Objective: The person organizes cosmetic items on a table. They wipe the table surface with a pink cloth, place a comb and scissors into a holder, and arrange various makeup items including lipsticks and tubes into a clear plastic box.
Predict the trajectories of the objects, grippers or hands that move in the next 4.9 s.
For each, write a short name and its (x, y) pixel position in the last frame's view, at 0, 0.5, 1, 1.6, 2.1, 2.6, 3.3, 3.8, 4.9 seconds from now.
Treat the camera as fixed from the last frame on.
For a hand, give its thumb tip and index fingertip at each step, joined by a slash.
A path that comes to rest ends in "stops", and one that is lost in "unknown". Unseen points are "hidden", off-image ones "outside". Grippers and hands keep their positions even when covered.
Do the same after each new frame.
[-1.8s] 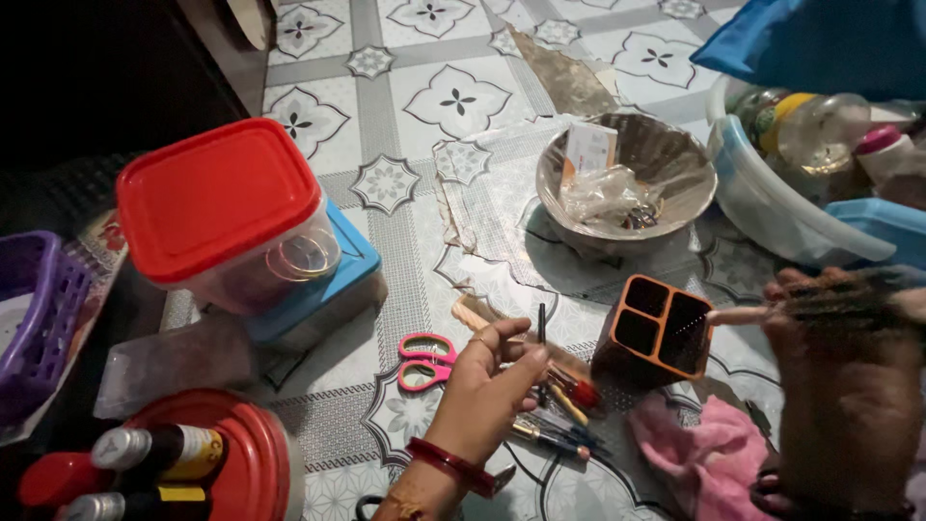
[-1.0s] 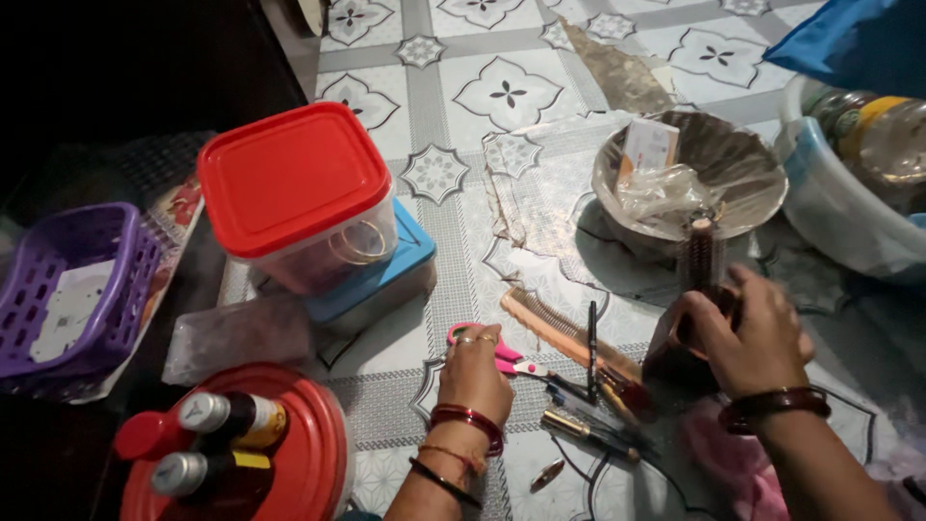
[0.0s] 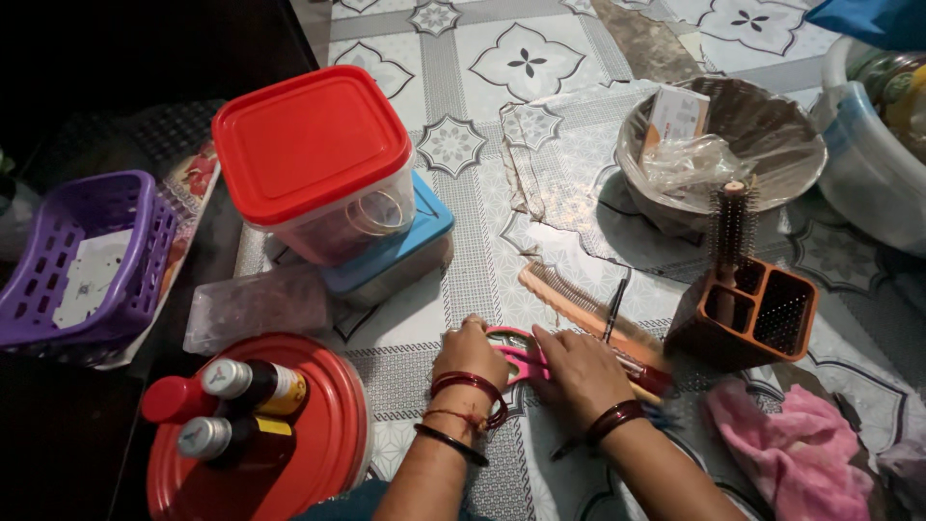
pink scissors: (524, 359) (558, 327) (875, 286) (869, 279) (824, 288) stops
peach comb: (582, 307) (582, 307) (582, 307) (582, 307) (582, 307) (582, 307) (550, 319) (565, 321) (491, 305)
pink cloth: (790, 446) (790, 446) (790, 446) (790, 446) (790, 446) (790, 446) (790, 446) (790, 446) (552, 344)
left hand: (489, 349)/(483, 328) (551, 308)/(521, 278) (604, 312)/(599, 273) (610, 347)/(610, 321) (594, 359)/(590, 332) (550, 360)/(556, 328) (557, 355)/(536, 316) (550, 308)/(546, 309) (482, 268)/(548, 291)
right hand: (536, 379)/(535, 329) (564, 351)/(559, 310) (921, 240)/(848, 193) (914, 245)/(891, 233) (902, 280)/(870, 276) (604, 314)/(599, 289) (586, 334)/(582, 318) (677, 401)/(679, 382) (565, 368)/(560, 323)

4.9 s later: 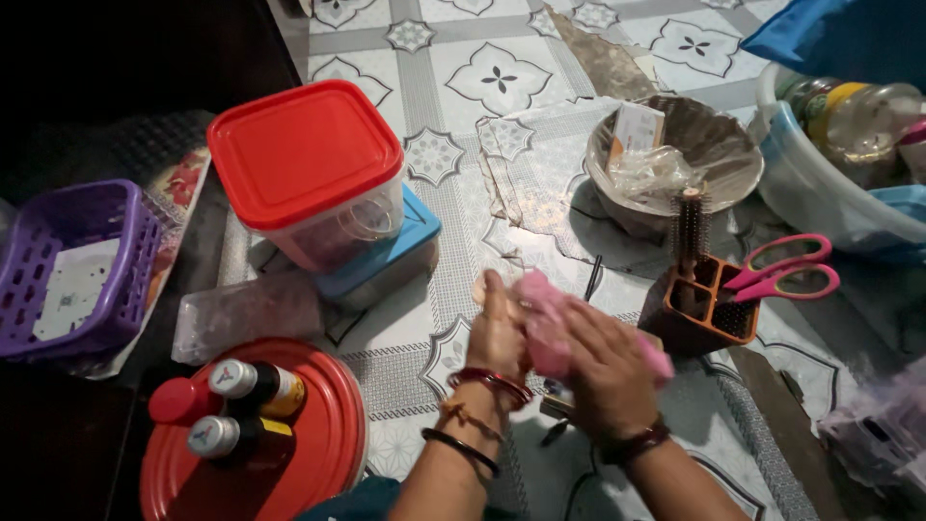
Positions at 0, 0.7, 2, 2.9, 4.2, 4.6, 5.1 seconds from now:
peach comb: (499, 294) (495, 260) (903, 261) (786, 287) stops
pink cloth: (557, 326) (553, 345) (775, 422) stops
black eyeliner pencil: (593, 279) (593, 279) (593, 279) (593, 279) (613, 308) (640, 299) (638, 300)
left hand: (483, 267)/(542, 288) (494, 259)/(505, 272) (608, 331)/(599, 308) (564, 344)/(571, 325) (572, 312)/(576, 321) (526, 290)/(530, 286) (600, 320)/(593, 328)
right hand: (562, 356)/(558, 313) (551, 368)/(561, 360) outside (622, 367)/(627, 288) (619, 387)/(617, 367) (637, 378)/(623, 393) (625, 379)/(604, 390)

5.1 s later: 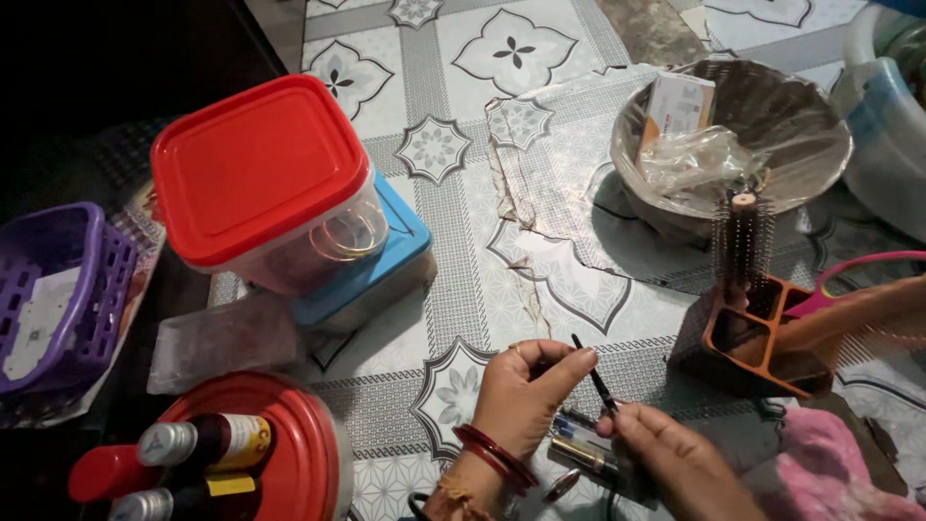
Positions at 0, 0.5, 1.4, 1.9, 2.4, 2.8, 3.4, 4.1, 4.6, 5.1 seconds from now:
black eyeliner pencil: (596, 379) (586, 379) (573, 377) (564, 363) (542, 392) (548, 393) (547, 415) hidden hidden hidden
red lip gloss bottle: (630, 420) (630, 420) (630, 420) (630, 420) (630, 420) (630, 420) (630, 420) (622, 409) (617, 402) (627, 383)
left hand: (587, 357)/(581, 364) (575, 350)/(590, 344) (572, 350)/(592, 348) (521, 345)/(520, 322) (492, 337)/(487, 317) (527, 342)/(547, 330) (527, 344)/(498, 297) (552, 364)/(552, 330) (569, 410)/(588, 384) (584, 398)/(585, 364)
right hand: (628, 420)/(604, 429) (623, 419)/(604, 433) (612, 411)/(587, 431) (601, 410)/(588, 391) (587, 429)/(584, 388) (586, 429)/(581, 401) (564, 401)/(540, 401) (612, 351)/(598, 318) (652, 434)/(638, 391) (641, 405)/(633, 379)

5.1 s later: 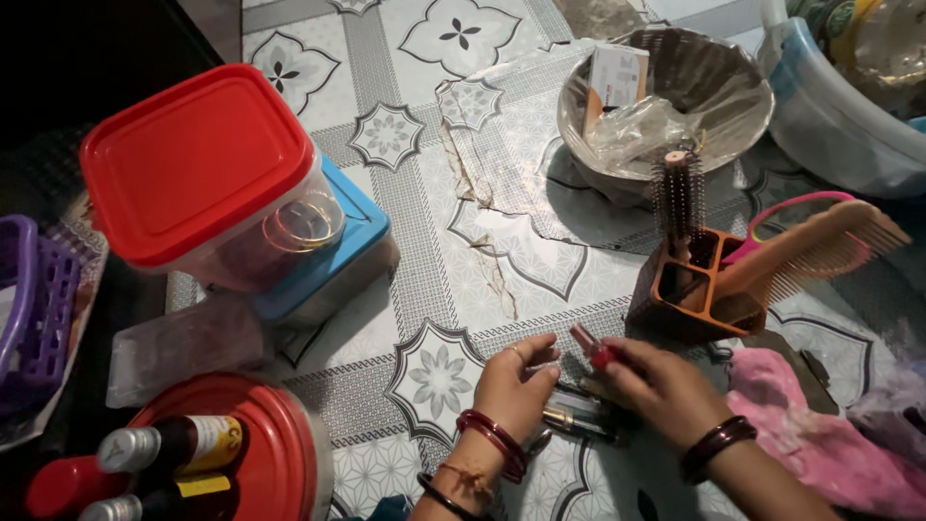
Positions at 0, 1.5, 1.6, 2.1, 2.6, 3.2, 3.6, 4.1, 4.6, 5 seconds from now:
red lip gloss bottle: (596, 350) (673, 283) (671, 293) (683, 299) stops
small yellow cosmetic tube: (600, 389) (600, 389) (600, 389) (590, 383) (615, 351) (683, 286) hidden hidden hidden hidden
flat black hair clip: hidden hidden hidden hidden hidden (572, 345) (583, 366) (577, 345) (635, 249) hidden
left hand: (557, 368)/(556, 337) (568, 361)/(573, 341) (563, 360)/(569, 339) (550, 383)/(568, 368) (536, 387)/(555, 376) (567, 350)/(570, 337) (568, 360)/(575, 355) (534, 355)/(531, 336) (531, 355)/(538, 330) (530, 422)/(538, 392)
right hand: (610, 370)/(602, 346) (684, 306)/(679, 275) (688, 316)/(674, 287) (615, 384)/(595, 359) (603, 369)/(596, 317) (704, 306)/(703, 270) (612, 365)/(586, 335) (608, 351)/(601, 332) (650, 283)/(638, 253) (638, 418)/(623, 392)

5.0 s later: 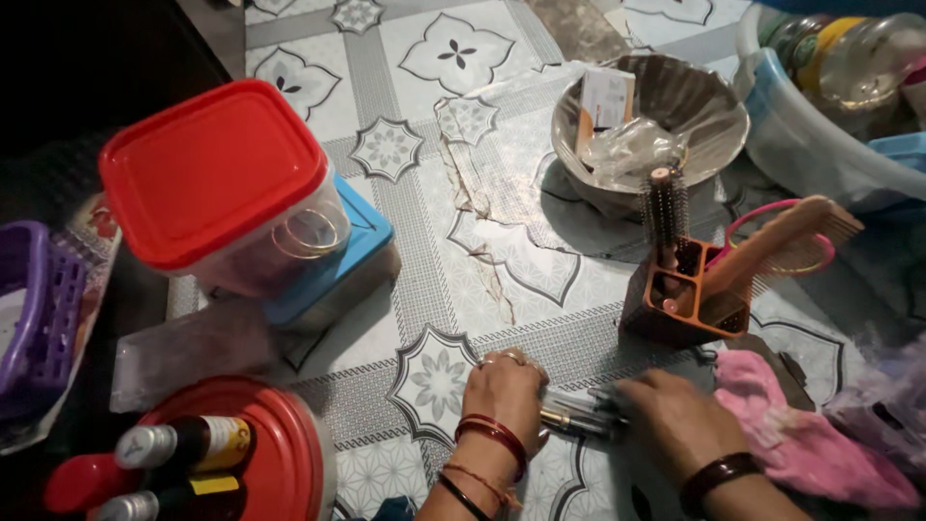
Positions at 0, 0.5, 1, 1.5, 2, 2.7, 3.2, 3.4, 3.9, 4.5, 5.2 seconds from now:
dark green tube with gold cap: (582, 424) (582, 424) (582, 424) (582, 424) (538, 427) (597, 411) stops
white and blue pen: (576, 401) (541, 371) (546, 364) (553, 354) (563, 340) stops
blue metal snap hair clip: (531, 447) (531, 447) (531, 447) (531, 447) (522, 425) (510, 393) (517, 389) (519, 387) (526, 382) (519, 380) (552, 366)
thin black bobby pin: hidden hidden hidden hidden hidden hidden (573, 385) (577, 380) (582, 367) (692, 277) hidden
small safety pins: hidden (600, 380) (592, 369) (555, 352) hidden hidden hidden hidden hidden hidden (574, 366)
left hand: (533, 421)/(540, 393) (485, 363)/(497, 360) (582, 366)/(590, 358) (545, 350)/(551, 346) (507, 355)/(519, 345) (516, 332)/(527, 352) (540, 416)/(549, 418) (539, 452)/(536, 443) (575, 380)/(569, 373) (570, 364)/(568, 356) (553, 349)/(560, 333)
right hand: (632, 417)/(618, 393) (631, 394)/(630, 383) (608, 375)/(605, 360) (619, 427)/(626, 407) (551, 449)/(528, 440) (592, 400)/(587, 390) (589, 398)/(588, 381) (585, 395)/(567, 371) (592, 367)/(575, 350) (710, 303)/(705, 273) (607, 361)/(600, 332)

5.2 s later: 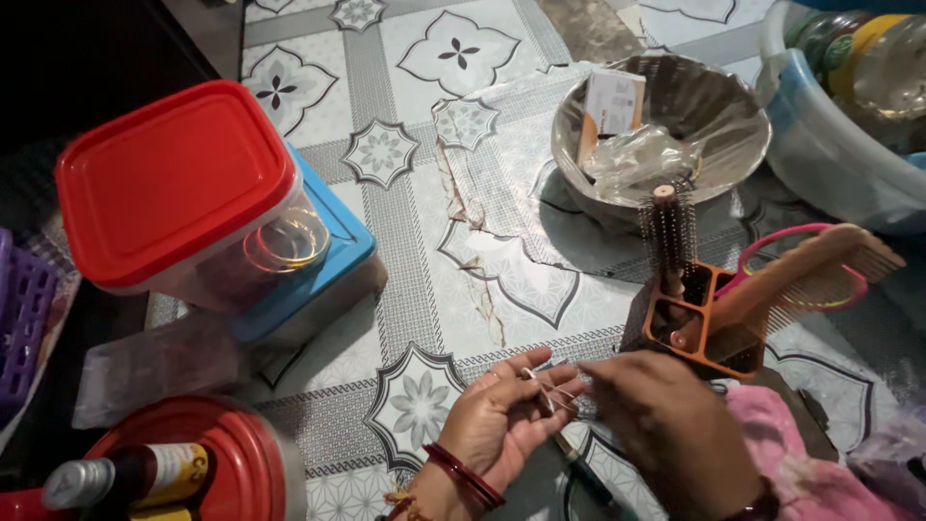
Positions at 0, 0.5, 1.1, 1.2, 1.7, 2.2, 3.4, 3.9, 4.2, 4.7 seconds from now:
blue metal snap hair clip: (540, 391) (542, 385) hidden hidden hidden (519, 380) (546, 378) (565, 383) stops
small safety pins: (561, 394) (563, 375) (553, 394) (553, 393) (556, 391) (561, 370) (561, 367) hidden hidden hidden
left hand: (534, 377)/(546, 356) (523, 367)/(534, 352) (548, 377)/(542, 387) (547, 377)/(543, 387) (546, 370)/(548, 376) (533, 396)/(527, 347) (540, 378)/(541, 351) (555, 381)/(563, 364) (552, 385)/(548, 365) (549, 392)/(547, 375)
right hand: (594, 396)/(587, 361) (594, 397)/(580, 377) (577, 412)/(565, 381) (578, 411)/(566, 381) (575, 403)/(565, 376) (592, 387)/(582, 375) (583, 389)/(576, 365) (579, 393)/(577, 343) (577, 402)/(566, 352) (573, 401)/(560, 356)

